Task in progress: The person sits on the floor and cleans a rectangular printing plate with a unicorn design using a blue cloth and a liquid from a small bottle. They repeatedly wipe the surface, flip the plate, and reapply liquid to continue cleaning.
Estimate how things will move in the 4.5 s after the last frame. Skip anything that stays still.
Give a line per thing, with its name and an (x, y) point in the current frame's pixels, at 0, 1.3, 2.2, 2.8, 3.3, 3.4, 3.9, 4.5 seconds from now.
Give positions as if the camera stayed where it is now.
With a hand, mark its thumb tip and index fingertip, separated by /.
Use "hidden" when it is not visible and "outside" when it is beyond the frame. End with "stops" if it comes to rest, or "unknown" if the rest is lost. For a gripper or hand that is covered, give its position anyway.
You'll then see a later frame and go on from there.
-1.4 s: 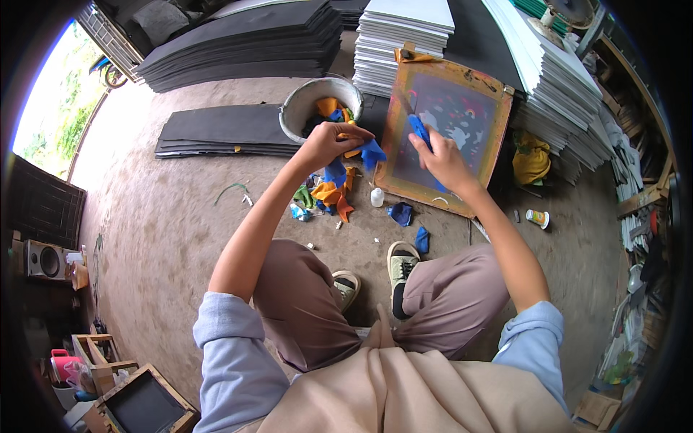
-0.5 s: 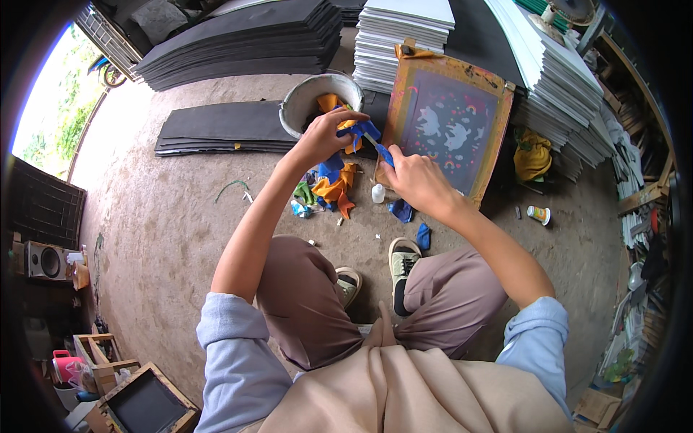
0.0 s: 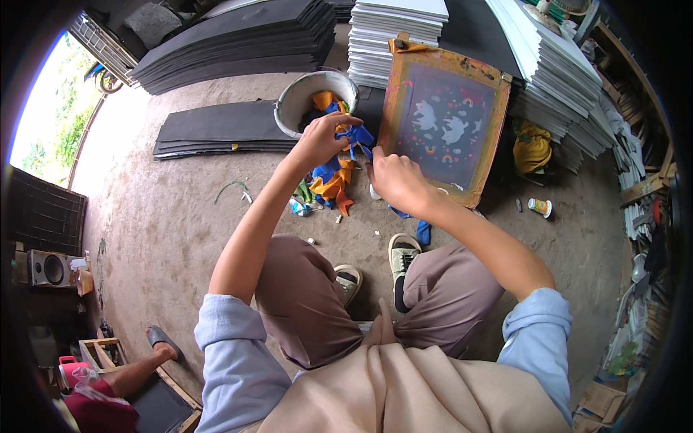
blue utility knife: (366, 153) (387, 169) (345, 207) stops
small blue wiping cloth: (358, 136) (376, 127) (306, 205) (297, 184) (278, 200) (278, 210) (285, 217) (291, 173)
orange cloth: (332, 182) (332, 182) (331, 185) (344, 132) (327, 117) stops
blue fabric scrap: hidden hidden (321, 203) (321, 203) (321, 203) (321, 203) (310, 218) (336, 101)
left hand: (347, 142)/(361, 122) (348, 128)/(361, 111) (318, 206)/(314, 198) (301, 179)/(294, 178) (274, 195)/(276, 190) (274, 205)/(275, 198) (282, 212)/(281, 210) (286, 172)/(287, 171)
right hand: (374, 168)/(382, 162) (388, 179)/(399, 177) (341, 192)/(338, 183) (358, 119)/(356, 111) (322, 142)/(324, 127) (314, 190)/(313, 175) (308, 210)/(305, 202) (329, 94)/(342, 81)

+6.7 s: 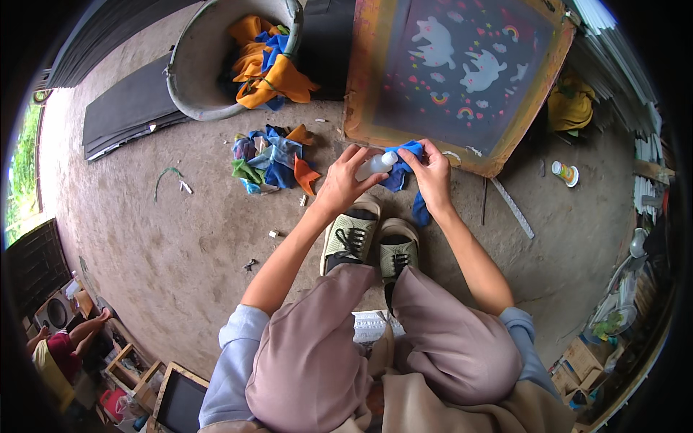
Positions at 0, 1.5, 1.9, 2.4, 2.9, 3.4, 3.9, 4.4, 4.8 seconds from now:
small blue wiping cloth: (408, 154) (422, 149) (545, 53) (483, 27) (485, 23) (499, 24) (490, 4) (475, 10) (520, 19)
small translucent plastic bottle: (376, 166) (374, 162) (364, 169) stops
left hand: (384, 178)/(377, 152) (383, 172)/(378, 150) (367, 177)/(367, 156) stops
right hand: (402, 149)/(405, 152) (440, 142)/(435, 137) (559, 55)/(553, 51) (450, 50)/(449, 22) (452, 48)/(462, 15) (466, 42)/(468, 16) (468, 26)/(466, 2) (471, 32)/(467, 7) (496, 34)/(498, 12)

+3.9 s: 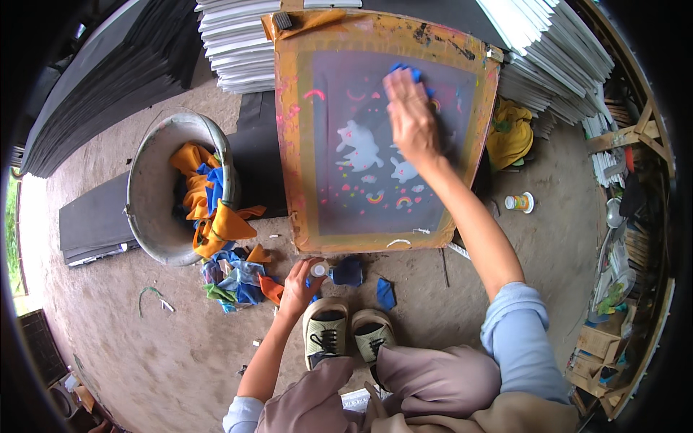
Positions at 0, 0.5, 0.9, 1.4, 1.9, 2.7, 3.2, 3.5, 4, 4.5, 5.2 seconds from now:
small blue wiping cloth: (407, 78) (393, 89) (440, 82) (427, 77) (422, 94) (425, 100) (439, 92) (434, 76) (382, 101) (356, 119) (412, 82)
left hand: (324, 278)/(320, 261) (325, 277)/(321, 259) (327, 277)/(323, 259) (326, 281)/(316, 256) (318, 269)/(306, 245) (313, 262)/(304, 243) (312, 262)/(302, 244) (311, 262)/(302, 245) (309, 260)/(302, 243) (313, 259)/(299, 233) (321, 256)/(303, 224)
right hand: (390, 110)/(383, 84) (394, 115)/(385, 90) (419, 108)/(416, 83) (405, 109)/(402, 83) (421, 112)/(415, 88) (420, 87)/(421, 79) (449, 82)/(447, 72) (443, 84)/(445, 67) (390, 116)/(390, 87) (375, 123)/(362, 99) (400, 110)/(395, 85)

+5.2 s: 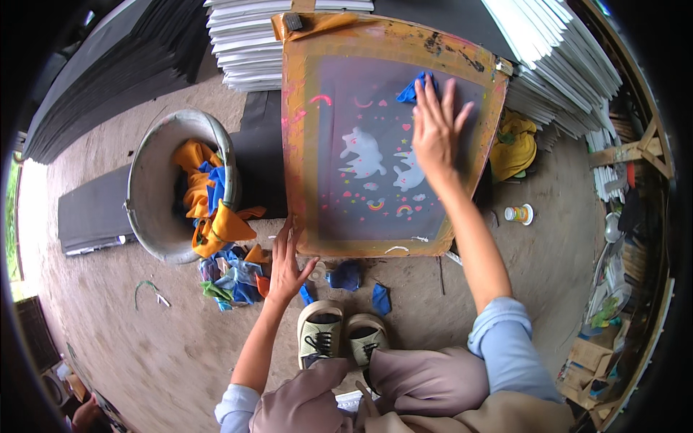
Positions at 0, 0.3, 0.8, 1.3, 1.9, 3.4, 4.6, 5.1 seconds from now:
small blue wiping cloth: (416, 90) (376, 106) (417, 81) (380, 132) (378, 140) (360, 235) (333, 271) (356, 264)
small translucent plastic bottle: (317, 272) (317, 272) (317, 272) (317, 272) (317, 272) hidden (307, 285) (330, 271)
left hand: (317, 259)/(300, 226) (313, 258)/(297, 226) (314, 259)/(299, 226) (314, 259)/(299, 226) (314, 257)/(298, 224) (344, 248)/(342, 237) (315, 277)/(307, 264) (338, 279)/(328, 256)
right hand: (403, 117)/(399, 93) (374, 136)/(362, 115) (396, 111)/(392, 87) (392, 146)/(382, 124) (397, 144)/(387, 122) (365, 238)/(367, 221) (343, 253)/(342, 244) (363, 258)/(366, 252)

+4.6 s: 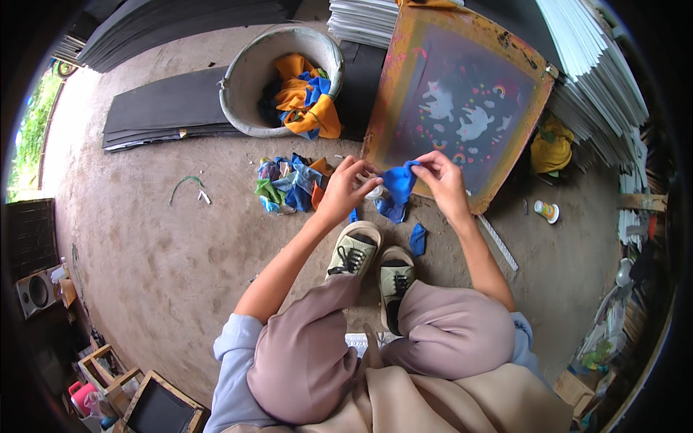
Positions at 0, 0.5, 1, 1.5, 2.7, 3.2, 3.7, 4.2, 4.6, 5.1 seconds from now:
small blue wiping cloth: (400, 182) (411, 195) (413, 187) (421, 185) (460, 110) (460, 106) (462, 98) (466, 107) (473, 96) (434, 89)
small translucent plastic bottle: (372, 189) (387, 195) (405, 193) (401, 192) (370, 204) (372, 200) (375, 195) (371, 197) stops
left hand: (381, 185)/(376, 174) (391, 204)/(389, 182) (403, 205)/(402, 183) (406, 203)/(398, 184) (374, 212)/(376, 193) unknown
right hand: (412, 168)/(413, 161) (419, 190)/(421, 187) (419, 188)/(415, 186) (427, 187)/(422, 186) (457, 81)/(459, 81) (454, 82)/(455, 82) (456, 78)/(456, 77) (469, 84)/(471, 82) (485, 79)/(487, 77) (437, 110)/(442, 84)

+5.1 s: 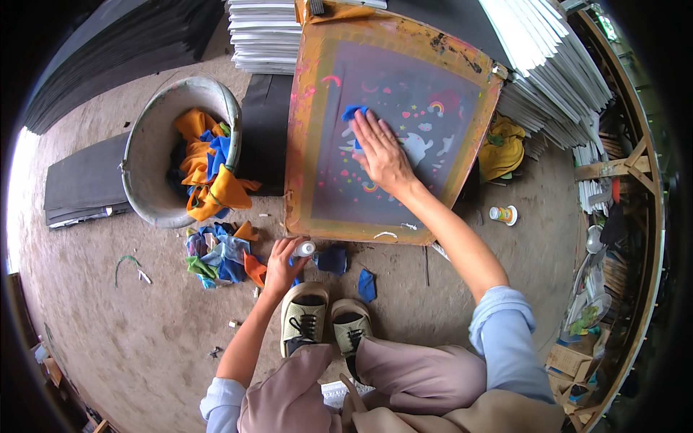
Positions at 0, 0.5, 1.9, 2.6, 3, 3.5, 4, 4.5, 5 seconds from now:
small blue wiping cloth: (356, 119) (408, 84) (336, 93) (364, 173) (341, 226) (366, 237) (423, 313) (440, 299) (370, 253)
small translucent plastic bottle: (303, 250) (305, 248) (302, 248) (296, 245) (304, 233) (340, 244) (401, 285) (349, 313) (319, 234)
left hand: (307, 257)/(304, 238) (310, 255)/(305, 238) (309, 256)/(304, 237) (310, 250)/(299, 237) (329, 239)/(312, 227) (369, 250)/(345, 234) (444, 310)/(423, 276) (400, 325)/(379, 292) (347, 253)/(333, 231)
right hand: (363, 142)/(365, 112) (393, 121)/(406, 91) (348, 124)/(339, 97) (372, 185)/(369, 163) (348, 217)/(344, 210) (367, 236)/(368, 228) (454, 307)/(442, 259) (464, 282)/(443, 268) (379, 237)/(368, 227)

